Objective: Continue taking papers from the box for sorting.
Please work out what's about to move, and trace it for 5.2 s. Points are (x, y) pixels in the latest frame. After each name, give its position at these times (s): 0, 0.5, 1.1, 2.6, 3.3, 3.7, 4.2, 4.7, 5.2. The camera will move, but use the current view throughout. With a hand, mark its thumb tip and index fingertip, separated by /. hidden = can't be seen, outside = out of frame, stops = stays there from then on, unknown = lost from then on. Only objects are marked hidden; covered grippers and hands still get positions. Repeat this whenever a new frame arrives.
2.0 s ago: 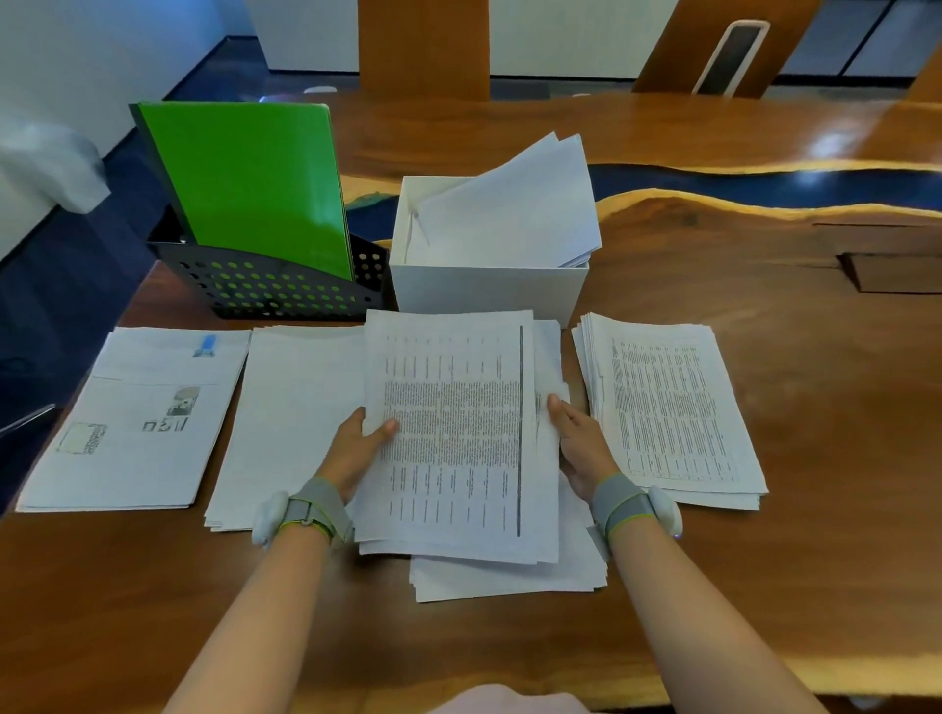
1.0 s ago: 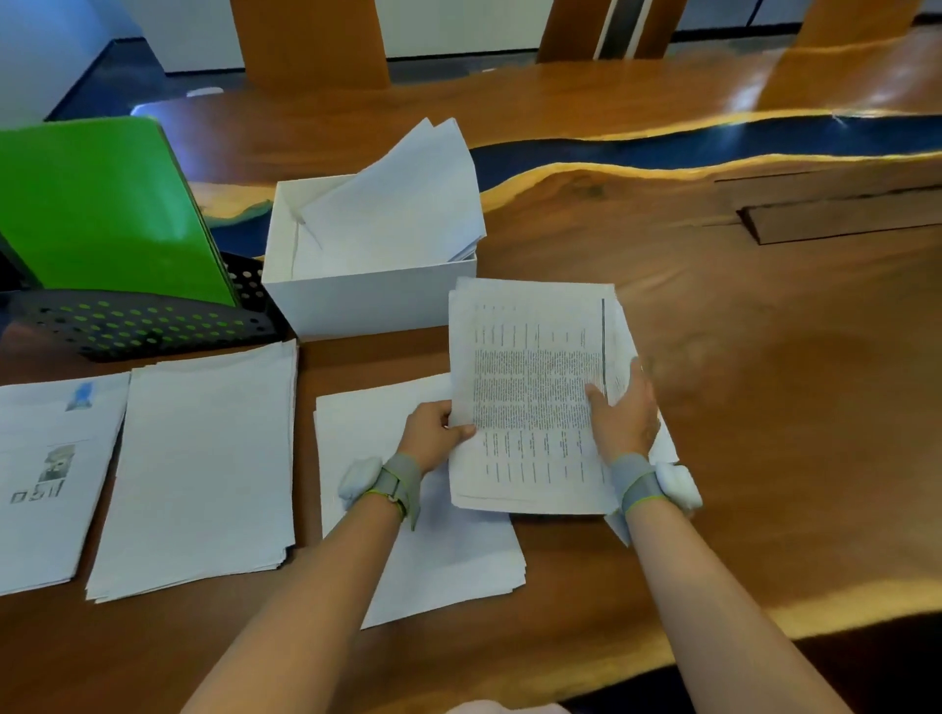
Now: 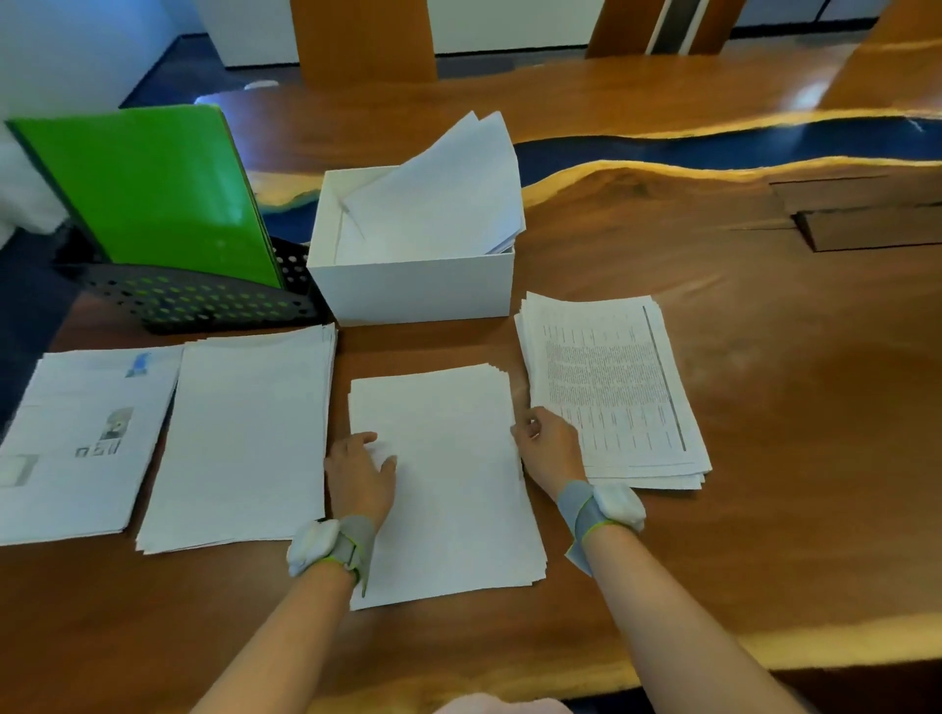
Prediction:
blank white sheets: (445, 480) (413, 485) (364, 458) (266, 438) (238, 434) stops
printed sheet with short text block: hidden hidden hidden (441, 465) (441, 465) (436, 475) (434, 431) (566, 402) (598, 383)
left hand: (390, 457)/(374, 437) (374, 469)/(351, 465) (311, 446)/(303, 439) (214, 423)/(200, 415) (275, 455)/(277, 443) (357, 472)/(340, 460) (357, 439)/(351, 441) (497, 409)/(491, 408) (508, 383)/(504, 376)
right hand: (515, 426)/(517, 419) (435, 467)/(459, 433) (475, 417)/(470, 414) (351, 442)/(362, 452) (349, 405)/(357, 400) (398, 441)/(414, 423) (479, 399)/(507, 389) (617, 381)/(647, 369) (592, 394)/(608, 375)

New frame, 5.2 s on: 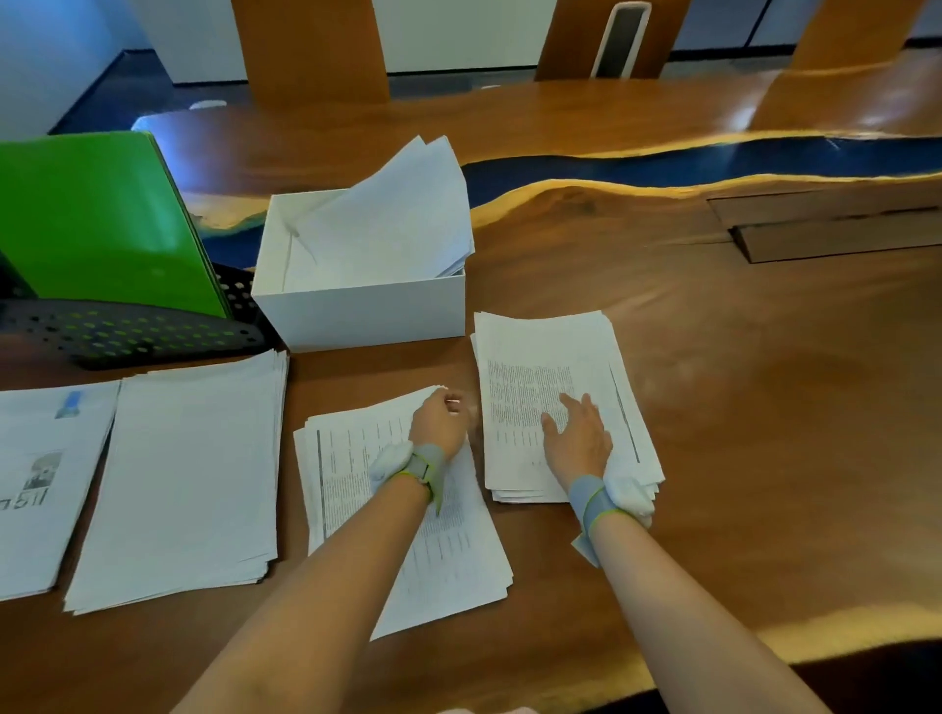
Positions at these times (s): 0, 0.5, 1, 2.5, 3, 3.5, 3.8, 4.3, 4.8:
printed sheets with left margin line: (405, 508) (405, 508) (395, 497) (348, 452) (419, 431) (538, 405) (559, 401) stops
left hand: (465, 406)/(461, 398) (344, 508)/(305, 483) (329, 499)/(311, 479) (285, 469)/(276, 457) (354, 460)/(356, 452) (457, 453)/(443, 467) (494, 434)/(484, 446) (345, 486)/(329, 464) (342, 503)/(329, 496)
right hand: (547, 413)/(563, 392) (417, 460)/(417, 432) (390, 495)/(405, 450) (438, 421)/(427, 434) (483, 418)/(479, 405) (579, 393)/(616, 373) (573, 403)/(601, 381) (468, 434)/(470, 405) (409, 487)/(419, 454)

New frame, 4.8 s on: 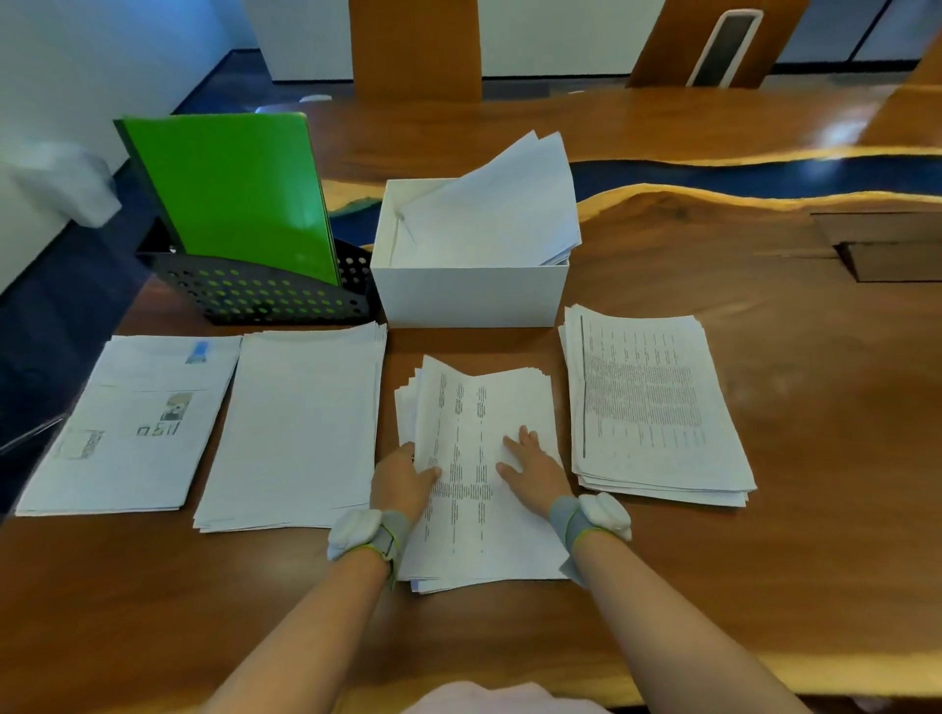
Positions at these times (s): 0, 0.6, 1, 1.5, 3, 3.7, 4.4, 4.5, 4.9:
printed sheets with sparse text columns: (483, 474) (435, 432) (449, 440) (440, 425) (448, 451) (448, 368) (465, 350) (480, 350) (596, 376)
left hand: (436, 467)/(423, 460) (371, 430)/(370, 420) (391, 437)/(386, 430) (383, 427)/(376, 427) (406, 451)/(397, 445) (418, 386)/(408, 369) (411, 354)/(410, 345) (420, 366)/(420, 358) (505, 432)/(496, 439)
right hand: (498, 462)/(506, 433) (536, 408)/(528, 415) (531, 410)/(538, 418) (538, 407)/(539, 420) (508, 423)/(510, 418) (516, 360)/(516, 345) (533, 356)/(529, 349) (552, 350)/(544, 345) (655, 376)/(661, 375)

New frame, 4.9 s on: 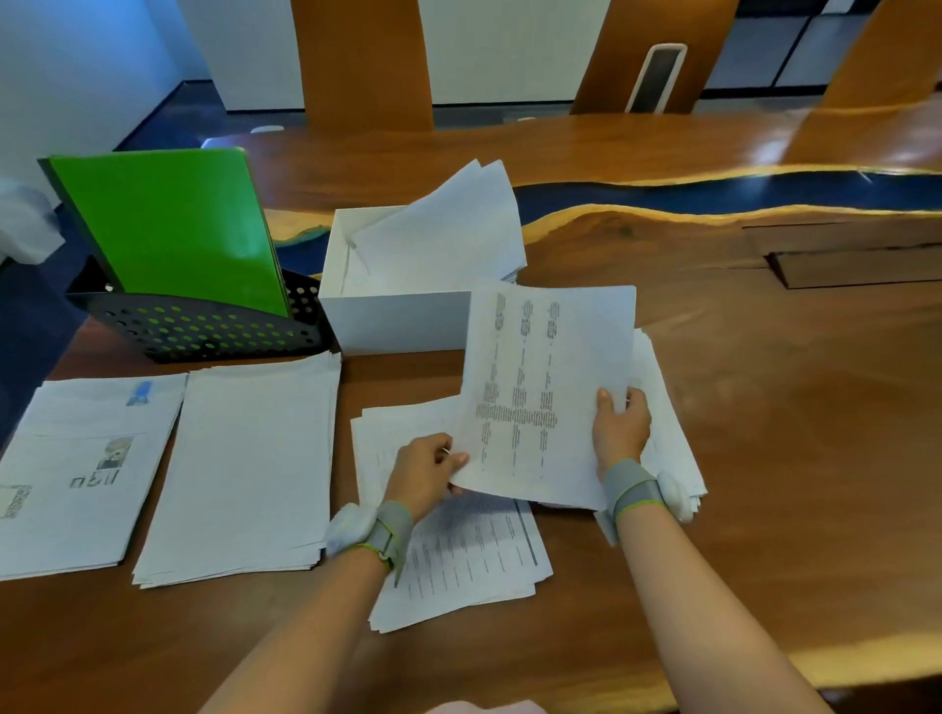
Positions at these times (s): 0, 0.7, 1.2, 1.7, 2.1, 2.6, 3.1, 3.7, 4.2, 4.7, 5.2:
printed sheets with sparse text columns: (545, 395) (608, 413) (606, 415) (606, 415) (606, 415) (606, 415) (606, 415) hidden hidden hidden hidden
printed sheets with dense text and black line: (449, 518) (449, 518) (449, 518) (428, 490) (392, 456) (394, 454) (455, 435) (592, 409) (603, 414) stops
blank white sheets: hidden hidden hidden (384, 598) (384, 598) (384, 598) (384, 598) (384, 598) (384, 598) (423, 509) (392, 474)
left hand: (460, 455)/(453, 463) (515, 448)/(510, 457) (395, 500)/(369, 474) (391, 488)/(382, 483) (340, 462)/(336, 448) (335, 453)/(330, 442) (398, 448)/(396, 440) (516, 444)/(507, 455) (451, 450)/(439, 437) (403, 504)/(352, 481) (364, 466)/(355, 464)
right hand: (603, 390)/(609, 389) (600, 421)/(621, 403) (470, 473)/(468, 447) (461, 459)/(471, 433) (483, 419)/(479, 434) (491, 412)/(478, 425) (520, 413)/(538, 399) (614, 412)/(650, 394) (562, 425)/(579, 405) (452, 490)/(470, 454) (479, 435)/(505, 410)

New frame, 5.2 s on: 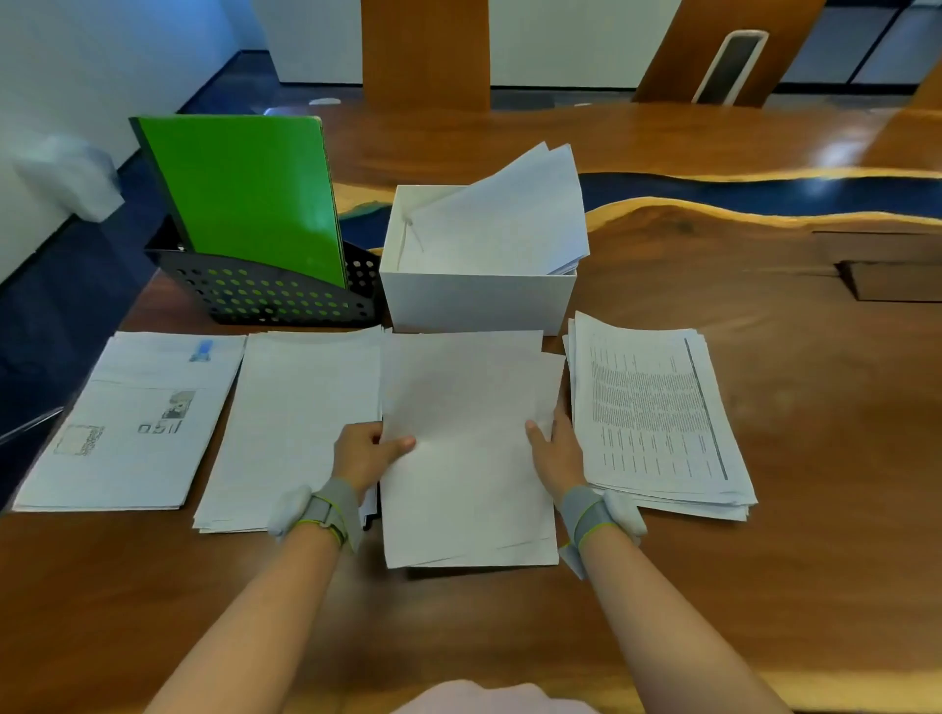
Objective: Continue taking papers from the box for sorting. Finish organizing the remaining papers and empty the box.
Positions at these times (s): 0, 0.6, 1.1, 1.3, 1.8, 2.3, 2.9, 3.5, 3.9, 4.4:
blank white sheets: (469, 449) (457, 445) (427, 433) (376, 420) (292, 421) stops
loose stack of white papers: (500, 219) (500, 219) (500, 219) (500, 219) (500, 219) (500, 219) (500, 219) (503, 222) (501, 210) (500, 160)
left hand: (415, 440)/(405, 438) (391, 434)/(383, 427) (384, 422)/(370, 397) (330, 408)/(322, 383) (273, 409)/(252, 375) (337, 445)/(327, 422) (467, 300)/(445, 275) (490, 289)/(470, 259) (490, 292)/(470, 260) (476, 262)/(446, 231)
right hand: (528, 421)/(554, 400) (553, 408)/(546, 409) (515, 400)/(502, 407) (456, 452)/(456, 447) (377, 440)/(375, 437) (426, 401)/(429, 402) (567, 273)/(589, 280) (552, 252)/(558, 253) (559, 247)/(559, 249) (559, 189)/(553, 194)

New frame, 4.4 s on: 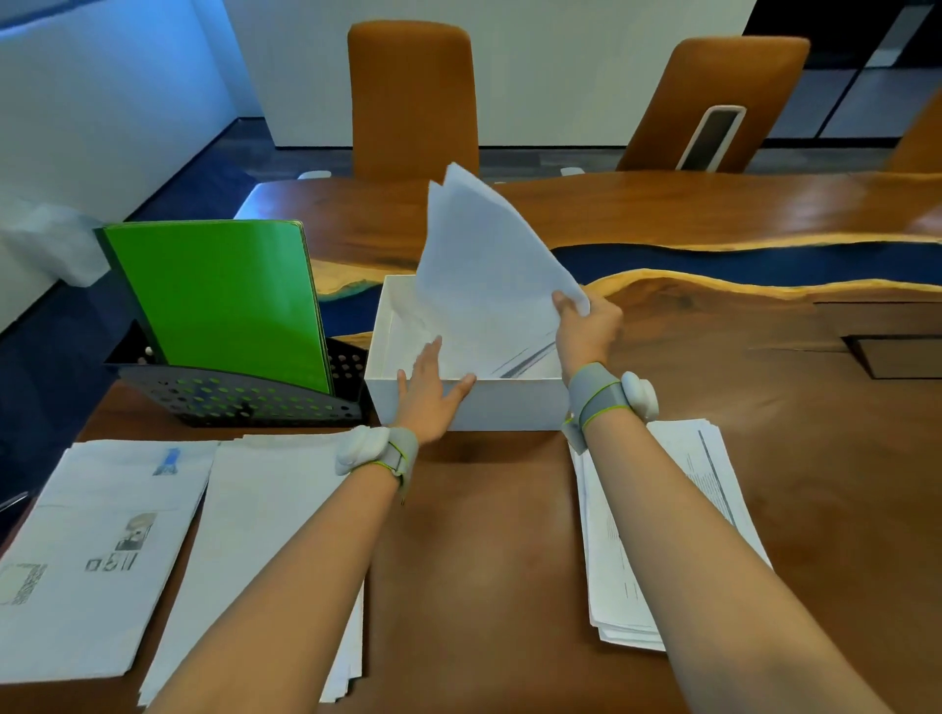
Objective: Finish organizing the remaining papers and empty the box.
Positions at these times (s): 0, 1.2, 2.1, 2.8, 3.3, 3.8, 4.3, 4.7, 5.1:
loose stack of white papers: (493, 280) (461, 553) (480, 638) outside stops
fanned blank white sheets: hidden hidden hidden (483, 616) (454, 594) (441, 614) (450, 593) (440, 585) (425, 569)
left hand: (469, 371)/(436, 335) (404, 494)/(395, 487) (427, 614)/(398, 560) (427, 612)/(413, 577) (387, 585)/(369, 564) (389, 582)/(374, 566) (379, 583)/(374, 571) (362, 578)/(361, 576) (329, 569)/(322, 569)
right hand: (556, 295)/(551, 302) (544, 427)/(550, 421) (523, 597)/(540, 551) (490, 599)/(521, 552) (520, 572)/(547, 537) (507, 586)/(507, 584) (532, 576)/(531, 590) (542, 569)/(531, 568) (569, 566)/(563, 554)

